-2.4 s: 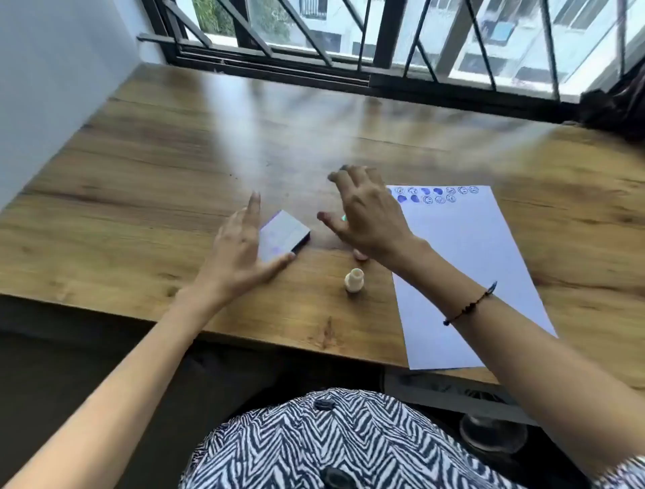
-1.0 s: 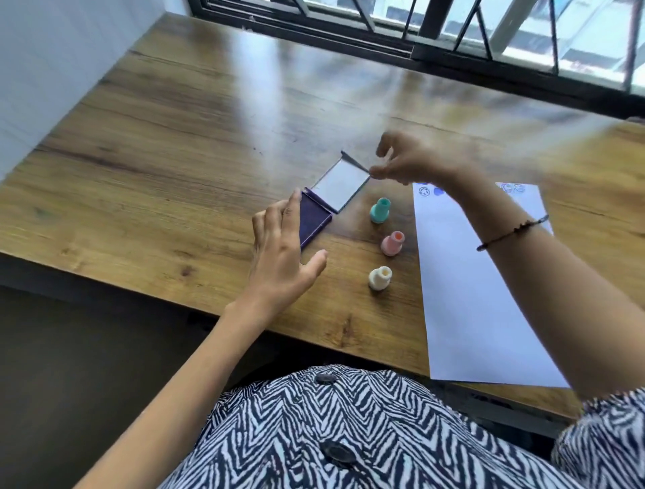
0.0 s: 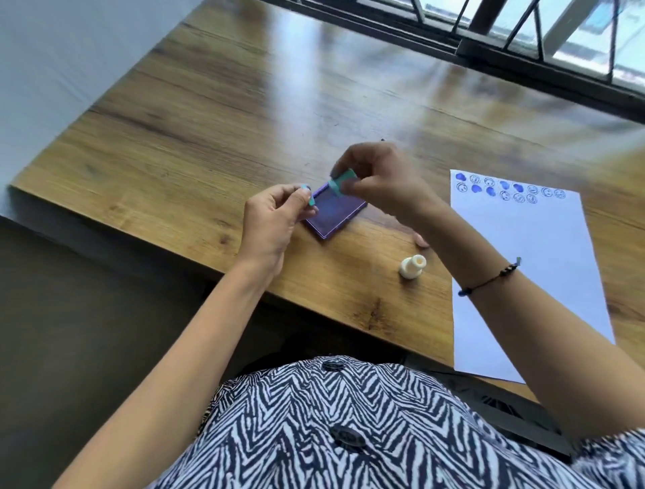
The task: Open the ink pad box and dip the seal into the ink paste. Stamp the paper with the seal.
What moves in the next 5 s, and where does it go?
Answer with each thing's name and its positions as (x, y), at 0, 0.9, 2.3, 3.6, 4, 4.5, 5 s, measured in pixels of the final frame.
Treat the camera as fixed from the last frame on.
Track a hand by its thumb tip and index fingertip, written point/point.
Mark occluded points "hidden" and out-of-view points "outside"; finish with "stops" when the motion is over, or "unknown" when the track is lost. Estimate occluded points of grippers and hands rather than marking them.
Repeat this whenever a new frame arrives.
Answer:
teal stamp: (343, 181) (331, 199) (595, 237) (544, 215) (540, 215) (570, 211) (573, 223)
teal stamp cap: (309, 197) (305, 204) (530, 228) (530, 232) (531, 235) (526, 237) (540, 221)
left hand: (306, 189)/(312, 190) (301, 197)/(307, 194) (531, 232)/(527, 227) (531, 234)/(527, 224) (531, 238)/(529, 227) (527, 238)/(522, 229) (539, 227)/(538, 222)
right hand: (343, 187)/(332, 180) (335, 195)/(321, 191) (575, 237)/(590, 236) (548, 212)/(546, 206) (550, 215)/(543, 209) (564, 213)/(555, 205) (569, 222)/(574, 216)

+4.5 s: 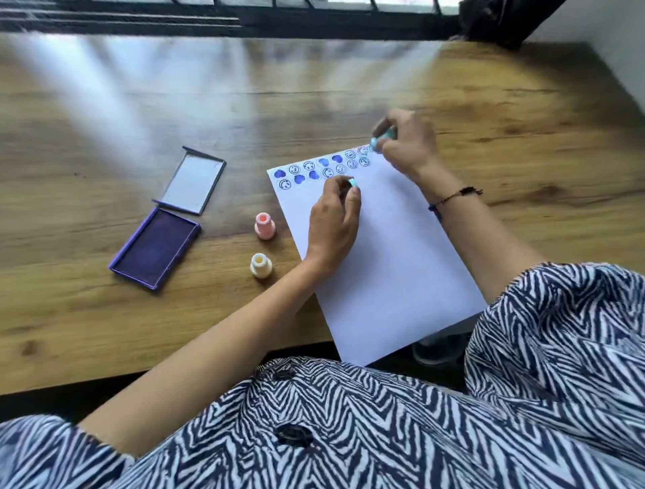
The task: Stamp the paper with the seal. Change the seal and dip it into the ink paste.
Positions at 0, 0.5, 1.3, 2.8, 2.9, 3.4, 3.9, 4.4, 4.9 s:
teal stamp: (382, 140) (373, 158) (278, 169) (246, 185) stops
pink stamp: (264, 226) (264, 226) (264, 226) (146, 215) (140, 217) (141, 251) (193, 182) (389, 148) (385, 147)
teal stamp cap: (353, 184) (352, 166) (269, 172) hidden hidden hidden hidden hidden hidden
pink stamp cap: hidden hidden hidden (98, 252) (83, 260) (90, 268) (128, 206) (375, 186) (377, 188)
left hand: (352, 185)/(348, 177) (351, 172)/(353, 167) (255, 166)/(264, 162) (90, 237)/(100, 250) (73, 246)/(88, 256) (76, 249)/(91, 259) (114, 191)/(132, 200) (377, 188)/(373, 184) (380, 189)/(375, 183)
right hand: (380, 144)/(371, 139) (374, 156)/(372, 150) (277, 168)/(270, 160) (141, 205)/(136, 210) (137, 208)/(130, 212) (142, 235)/(134, 239) (189, 189)/(183, 179) (379, 146)/(385, 142) (384, 145)/(382, 141)

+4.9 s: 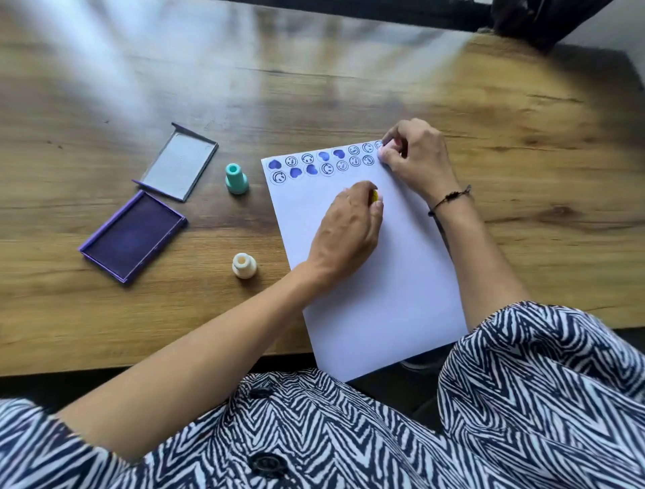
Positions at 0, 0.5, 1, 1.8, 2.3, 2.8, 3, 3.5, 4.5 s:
pink stamp: (389, 151) (382, 153) (377, 154) (385, 170) (294, 158) (246, 206) stops
cream stamp: (244, 265) (244, 265) (244, 265) (244, 265) (244, 265) (244, 265) (244, 265) (176, 239) (105, 219)
pink stamp cap: (375, 196) (374, 195) (373, 196) (359, 172) (275, 163) hidden hidden hidden hidden
cream and yellow stamp cap: hidden hidden hidden hidden hidden hidden hidden (155, 251) (40, 255)
left hand: (378, 197)/(373, 190) (377, 196)/(372, 191) (377, 196)/(372, 192) (361, 174)/(368, 175) (280, 163)/(285, 159) (198, 214)/(204, 192) (194, 230)/(199, 207) (156, 248)/(163, 243) (27, 237)/(32, 251)
right hand: (388, 149)/(386, 144) (388, 146)/(380, 144) (391, 147)/(379, 142) (374, 165)/(381, 162) (277, 154)/(283, 150) (238, 197)/(247, 184) (208, 259)/(243, 235) (168, 242)/(165, 234) (103, 219)/(96, 219)

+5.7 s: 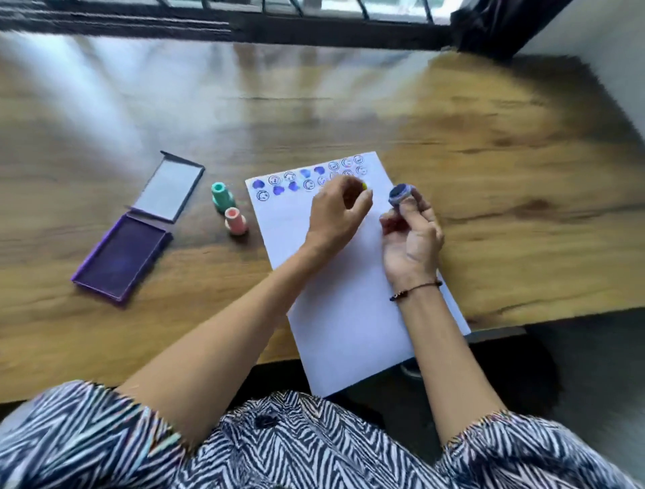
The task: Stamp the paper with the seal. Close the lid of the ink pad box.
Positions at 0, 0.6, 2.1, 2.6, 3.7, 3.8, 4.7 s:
white ink pad lid: (167, 189) (167, 189) (167, 189) (167, 189) (167, 189) (167, 189) (151, 160)
cream stamp: (402, 197) (379, 153) (407, 168) (386, 176) (226, 235) (230, 256) (236, 252)
left hand: (368, 187)/(365, 190) (365, 188)/(361, 191) (362, 186)/(361, 188) (359, 182)/(360, 180) (179, 210)/(190, 208) (163, 216)/(169, 215) (166, 183)/(105, 146)
right hand: (395, 201)/(404, 192) (375, 152)/(374, 147) (402, 169)/(407, 164) (382, 174)/(387, 169) (219, 232)/(215, 218) (225, 245)/(223, 223) (168, 111)/(193, 128)

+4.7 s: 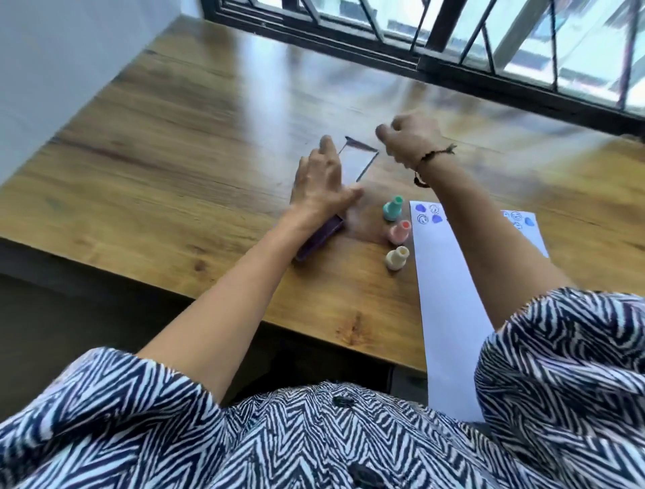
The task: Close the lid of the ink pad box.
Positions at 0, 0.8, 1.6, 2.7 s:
white ink pad lid: (355, 161) (324, 199) (313, 241) (292, 226)
left hand: (359, 183)/(327, 141) (291, 197)/(268, 154) (280, 193)/(267, 167) (276, 192)/(265, 171)
right hand: (382, 128)/(389, 146) (304, 225)/(330, 192) (296, 272)/(320, 228) (273, 243)/(293, 221)

